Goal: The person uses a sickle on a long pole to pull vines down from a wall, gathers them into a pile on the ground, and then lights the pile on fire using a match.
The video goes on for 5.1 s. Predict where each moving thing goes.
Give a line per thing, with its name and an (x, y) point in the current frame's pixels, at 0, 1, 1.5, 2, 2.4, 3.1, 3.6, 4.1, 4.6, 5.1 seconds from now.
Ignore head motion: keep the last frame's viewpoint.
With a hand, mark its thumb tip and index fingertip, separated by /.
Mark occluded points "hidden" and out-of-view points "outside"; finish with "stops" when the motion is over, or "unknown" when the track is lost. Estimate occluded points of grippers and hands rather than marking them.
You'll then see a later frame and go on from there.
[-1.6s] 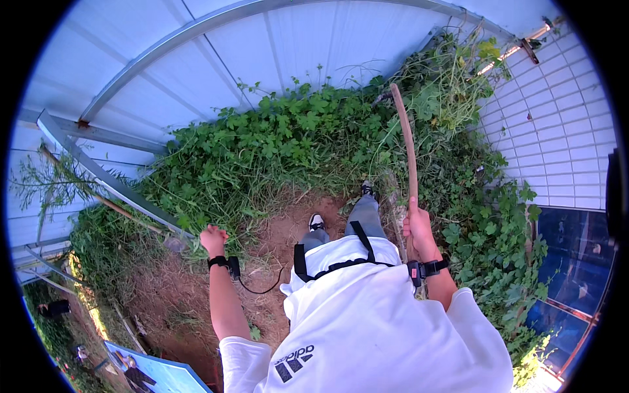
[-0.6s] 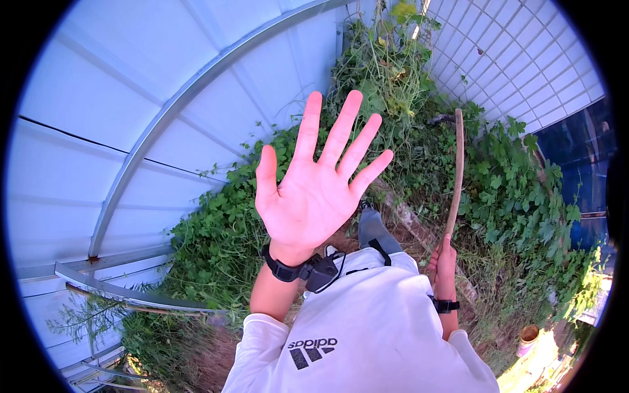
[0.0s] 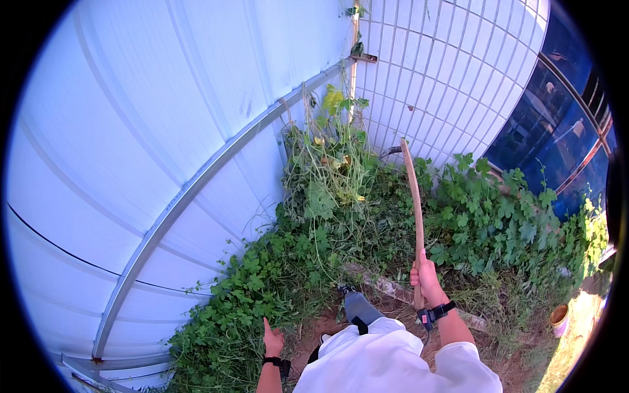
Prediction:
long wooden-handled sickle: (418, 211) (363, 174) (379, 203) (383, 231) (364, 235) (351, 213) (367, 216) (369, 216) (357, 212) (350, 233)
tangled bunch of vines: (329, 172) (321, 166) (331, 179) (330, 186) (321, 186) (324, 168) (324, 168) (324, 168) (324, 168) (328, 180)
left hand: (280, 335)/(262, 319) (297, 329)/(298, 329) (335, 259)/(342, 262) (353, 289)/(365, 298) (343, 304)/(351, 316) (318, 254)/(328, 260) (305, 222)/(310, 217) (300, 227)/(295, 227) (358, 267)/(355, 248) (335, 306)/(327, 305)
right hand: (424, 250)/(418, 267) (367, 188)/(363, 203) (383, 224)/(376, 241) (384, 258)/(374, 274) (358, 268)/(348, 283) (343, 209)/(348, 214) (360, 207)/(367, 212) (362, 209)/(366, 216) (343, 219)/(351, 226) (343, 215)/(349, 221)

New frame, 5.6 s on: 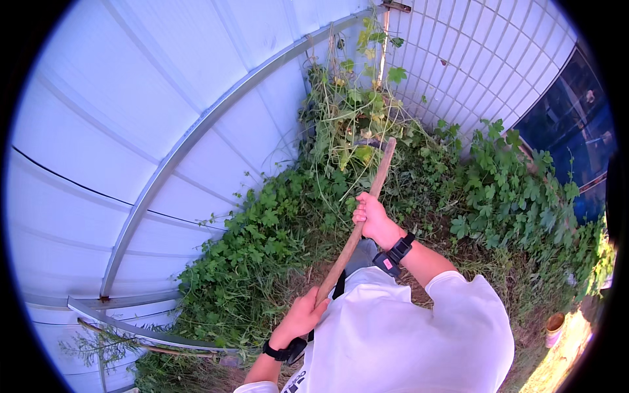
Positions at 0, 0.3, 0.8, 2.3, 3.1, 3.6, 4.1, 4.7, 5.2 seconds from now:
long wooden-handled sickle: (366, 214) (327, 266) (272, 275) (363, 73) (341, 91) (349, 101) (351, 101) (351, 148) (358, 182)
tangled bunch of vines: (352, 123) (342, 149) (350, 114) (350, 114) (350, 114) (350, 103) (354, 99) (352, 118) (351, 132)
left hand: (329, 302)/(322, 298) (294, 356)/(288, 354) (277, 374)/(270, 365) (347, 106)/(337, 116) (325, 133)/(314, 142) (340, 165)/(330, 174) (343, 157)/(342, 172) (338, 239)/(337, 250) (335, 266)/(331, 280)
right hand: (357, 197)/(364, 202) (314, 259)/(326, 263) (255, 262)/(268, 263) (362, 68)/(357, 76) (340, 86)/(337, 95) (347, 102)/(345, 113) (347, 98)/(347, 109) (347, 147)/(346, 162) (353, 183)/(350, 198)

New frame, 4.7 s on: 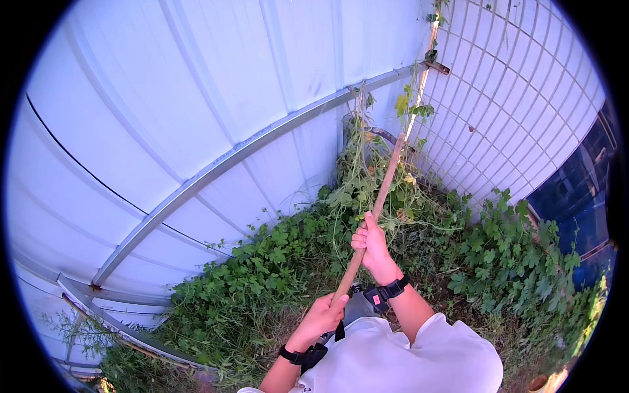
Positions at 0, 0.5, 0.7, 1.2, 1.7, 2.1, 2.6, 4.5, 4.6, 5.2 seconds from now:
long wooden-handled sickle: (374, 216) (374, 247) (387, 217) (427, 205) (445, 285) (438, 265) (437, 264) (375, 173) (379, 172) (381, 204)
tangled bunch of vines: (378, 182) (375, 195) (380, 184) (387, 171) (393, 171) (396, 164) (396, 164) (383, 174) (383, 174) (379, 187)
left hand: (346, 299)/(343, 309) (337, 321)/(331, 333) (358, 290)/(353, 303) (352, 154)/(345, 156) (366, 113)/(366, 122) (354, 90)/(354, 98) (356, 78)/(355, 85) (308, 313)/(311, 317) (307, 310)/(310, 314) (310, 320)/(313, 321)
right hand: (370, 213)/(366, 227) (367, 246)/(362, 259) (384, 214)/(378, 226) (425, 200)/(422, 211) (452, 277)/(449, 282) (442, 258)/(439, 264) (441, 256)/(437, 263) (376, 154)/(375, 164) (378, 153)/(378, 163) (386, 182)/(381, 197)

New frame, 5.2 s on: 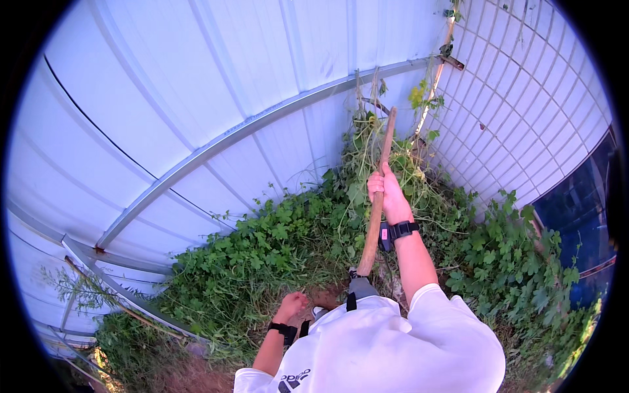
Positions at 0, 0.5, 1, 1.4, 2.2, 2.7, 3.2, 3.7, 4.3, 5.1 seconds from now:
long wooden-handled sickle: (380, 185) (440, 292) (403, 202) (360, 171) (301, 288) (351, 259) (464, 146) (435, 120) (402, 183) (453, 155)
tangled bunch of vines: (383, 172) (383, 191) stops
left hand: (304, 297)/(306, 299) (305, 283)/(308, 285) (308, 287)/(307, 299) (299, 248)/(306, 258) (300, 327)/(300, 329) (337, 295)/(337, 290) (289, 321)/(286, 326) (312, 293)/(312, 295) (298, 303)/(298, 307) (283, 326)/(284, 326)
right hand: (387, 164)/(381, 178) (448, 279)/(438, 288) (414, 188)/(403, 198) (363, 157)/(356, 171) (297, 283)/(297, 292) (339, 269)/(335, 276) (449, 153)/(443, 158) (434, 128)/(432, 135) (401, 212)/(398, 225) (439, 164)/(434, 170)

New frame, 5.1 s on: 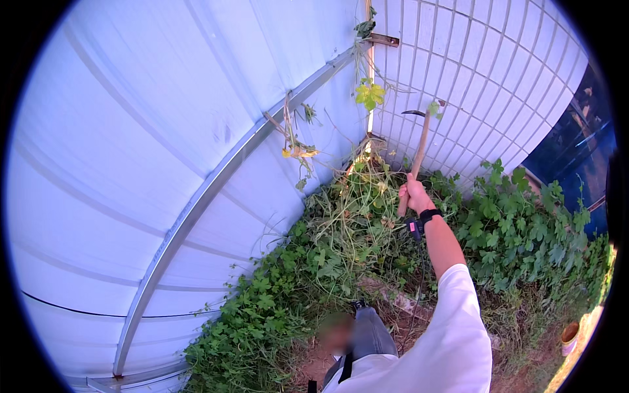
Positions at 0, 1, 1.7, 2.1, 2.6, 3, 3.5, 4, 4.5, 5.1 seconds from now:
long wooden-handled sickle: (419, 159) (445, 282) (480, 315) (446, 173) (388, 282) (409, 320) (441, 329) (477, 284) (454, 318) (414, 187)
tangled bunch of vines: (356, 206) (356, 206) (356, 206) (356, 206) (349, 245) (361, 254) (370, 272) (361, 267) stops
left hand: (306, 391)/(307, 389) (328, 351)/(327, 351) (317, 365)/(317, 365) outside (334, 368)/(336, 367) (342, 391)/(344, 390) outside outside outside outside
right hand: (405, 176)/(401, 187) (447, 347)/(441, 359) (465, 351)/(457, 361) (429, 209)/(430, 217) (379, 306)/(378, 314) (398, 347)/(397, 354) (436, 360)/(434, 369) (459, 322)/(453, 331) (440, 351)/(435, 357) (414, 230)/(412, 242)

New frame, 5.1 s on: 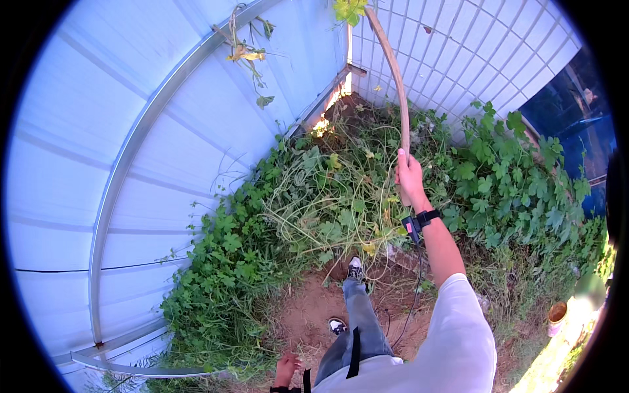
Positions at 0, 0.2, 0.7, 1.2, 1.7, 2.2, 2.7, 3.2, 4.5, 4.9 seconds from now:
long wooden-handled sickle: (403, 103) (377, 157) (380, 242) (399, 239) (346, 179) (376, 241) (405, 296) (364, 127) (362, 313) (374, 322)
tangled bunch of vines: (336, 201) (336, 201) (339, 202) (342, 195) (342, 195) (338, 211) (346, 237) (319, 218) (311, 281) (325, 269)
left hand: (293, 357)/(298, 356) (296, 358)/(300, 356) (303, 348)/(306, 348) (258, 354)/(260, 355) (298, 375)/(302, 372) (316, 362)/(319, 360) (330, 375)/(331, 376) (309, 362)/(314, 360) (283, 375)/(287, 373) (302, 346)/(306, 345)
right hand: (401, 154)/(399, 169) (372, 185)/(374, 195) (379, 281)/(383, 290) (393, 280)/(390, 295) (328, 199)/(326, 215) (386, 276)/(387, 291) (415, 327)/(414, 340) (367, 190)/(366, 205) (376, 352)/(377, 365) (392, 372)/(394, 385)

